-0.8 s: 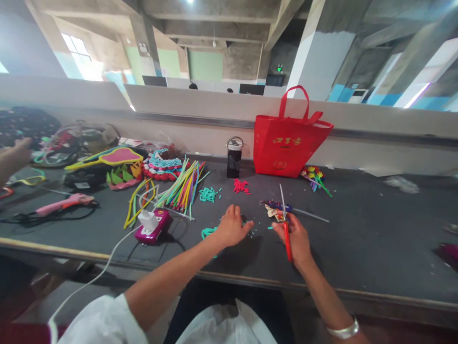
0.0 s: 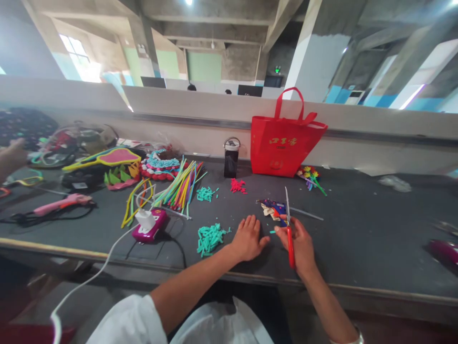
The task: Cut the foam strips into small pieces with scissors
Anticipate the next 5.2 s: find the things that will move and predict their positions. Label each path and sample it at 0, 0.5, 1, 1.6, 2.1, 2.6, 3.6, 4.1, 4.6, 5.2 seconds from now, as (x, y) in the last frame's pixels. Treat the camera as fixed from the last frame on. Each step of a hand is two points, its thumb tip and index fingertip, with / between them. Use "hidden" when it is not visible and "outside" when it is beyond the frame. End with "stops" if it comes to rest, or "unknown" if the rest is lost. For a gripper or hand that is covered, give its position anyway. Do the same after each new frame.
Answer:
scissors with red and yellow handles: (289, 226) (291, 229) (281, 232) (273, 231) (270, 230) (269, 230) (271, 231) (268, 231) (247, 226) (238, 224)
left hand: (269, 238)/(260, 221) (246, 264)/(257, 249) (246, 274)/(244, 274) (162, 299)/(175, 302) (165, 298)/(168, 303) (206, 254)/(210, 252) (229, 218)/(230, 216) unknown
right hand: (277, 227)/(282, 217) (278, 230)/(283, 221) (273, 233)/(278, 222) (268, 234)/(272, 222) (265, 233)/(268, 223) (265, 234)/(270, 223) (267, 234)/(271, 223) (264, 234)/(267, 224) (247, 231)/(243, 222) (238, 229)/(234, 222)

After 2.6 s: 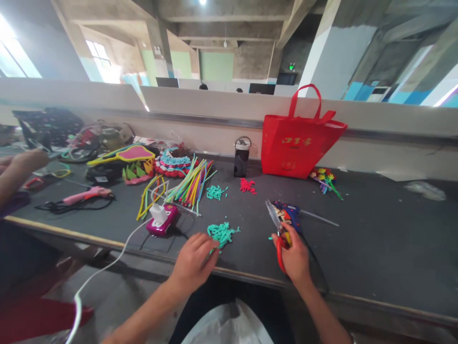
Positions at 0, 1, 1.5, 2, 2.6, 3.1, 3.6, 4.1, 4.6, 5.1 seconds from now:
scissors with red and yellow handles: (279, 232) (281, 233) (278, 233) (255, 226) (247, 224) (244, 226) stops
left hand: (214, 251)/(219, 249) (238, 217)/(239, 215) unknown
right hand: (275, 235)/(280, 225) (276, 236)/(281, 225) (273, 236)/(277, 225) (255, 231)/(252, 222) (246, 228)/(243, 221) (249, 232)/(241, 223) stops

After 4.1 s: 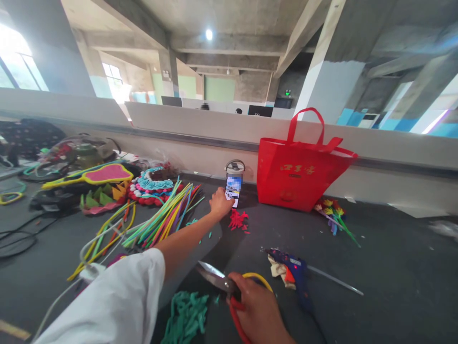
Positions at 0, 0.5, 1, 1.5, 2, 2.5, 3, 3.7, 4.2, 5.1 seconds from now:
scissors with red and yellow handles: (233, 289) (232, 288) (232, 289) (234, 289) (232, 288) (232, 288) (233, 288) (233, 287) (235, 289) (240, 276)
left hand: (231, 201)/(225, 192) (221, 217)/(227, 215) (224, 202)/(230, 200) (224, 208)/(229, 206) (225, 208)/(231, 205) (226, 208)/(231, 205) (226, 207)/(232, 205) (227, 208)/(232, 207) (222, 211)/(223, 213) (205, 223)/(208, 223)
right hand: (238, 300)/(229, 280) (239, 301)/(228, 281) (238, 301)/(228, 281) (240, 303)/(229, 281) (239, 303)/(229, 281) (238, 303)/(228, 282) (239, 303)/(229, 283) (240, 303)/(229, 282) (239, 300)/(229, 278) (240, 285)/(237, 267)

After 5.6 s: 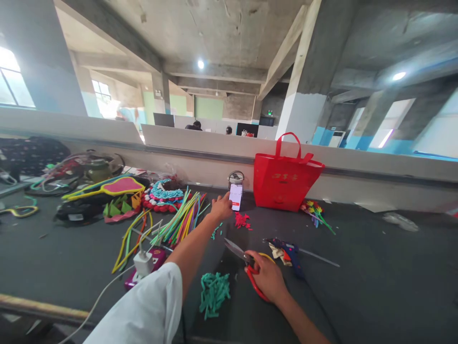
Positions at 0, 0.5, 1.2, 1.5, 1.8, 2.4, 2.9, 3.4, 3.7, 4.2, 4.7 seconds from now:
scissors with red and yellow handles: (248, 261) (249, 261) (248, 260) (248, 260) (248, 260) (248, 261) (267, 254) (269, 254) (264, 249) (257, 236) (259, 239)
single small teal foam piece: hidden hidden hidden hidden hidden hidden (254, 280) (252, 256) (251, 244) (246, 238) (242, 224)
left hand: (230, 209)/(232, 209) (233, 205)/(235, 204) (234, 204)/(236, 203) (233, 205)/(236, 203) (234, 204)/(236, 203) (234, 203)/(236, 202) (240, 249)/(242, 250) (255, 286)/(254, 281) (250, 250)/(251, 250) (245, 243)/(244, 244) (242, 231)/(242, 232)
right hand: (251, 269)/(245, 256) (252, 269)/(245, 256) (252, 269)/(245, 254) (253, 269)/(245, 255) (252, 268)/(245, 254) (252, 268)/(246, 255) (261, 254)/(265, 244) (262, 253)/(266, 244) (259, 247)/(263, 238) (248, 238)/(252, 227) (254, 239)/(255, 229)

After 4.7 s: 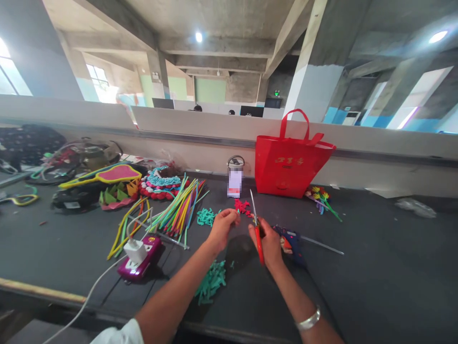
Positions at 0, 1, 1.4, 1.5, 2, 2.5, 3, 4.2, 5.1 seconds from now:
scissors with red and yellow handles: (257, 226) (246, 234) (246, 234) (246, 233) (247, 234) (246, 234) (246, 235) (259, 227) (252, 230)
single small teal foam piece: (238, 212) (234, 214) (234, 216) (234, 215) (234, 215) (234, 215) (235, 216) (247, 226) (242, 218)
left hand: (239, 219)/(238, 220) (237, 219)/(236, 219) (237, 220)/(237, 221) (237, 220)/(236, 220) (238, 221)/(237, 220) (238, 220)/(237, 220) (238, 219)/(237, 219) (249, 230)/(243, 222) (243, 224)/(242, 225)
right hand: (251, 227)/(253, 217) (248, 238)/(243, 225) (247, 238)/(243, 225) (247, 239)/(243, 225) (248, 238)/(244, 224) (248, 238)/(244, 224) (248, 238)/(243, 226) (251, 227)/(254, 215) unknown

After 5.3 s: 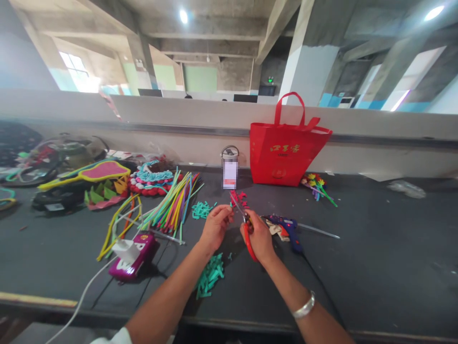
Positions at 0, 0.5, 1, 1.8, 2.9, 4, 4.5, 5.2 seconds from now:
scissors with red and yellow handles: (246, 223) (243, 225) (243, 227) (242, 226) (252, 223) (319, 210) (315, 200) (287, 245)
right hand: (246, 224)/(244, 212) (244, 229)/(240, 216) (243, 229)/(239, 216) (243, 229)/(240, 215) (246, 221)/(247, 212) (304, 204)/(310, 203) (307, 194)/(307, 193) (291, 254)/(284, 238)

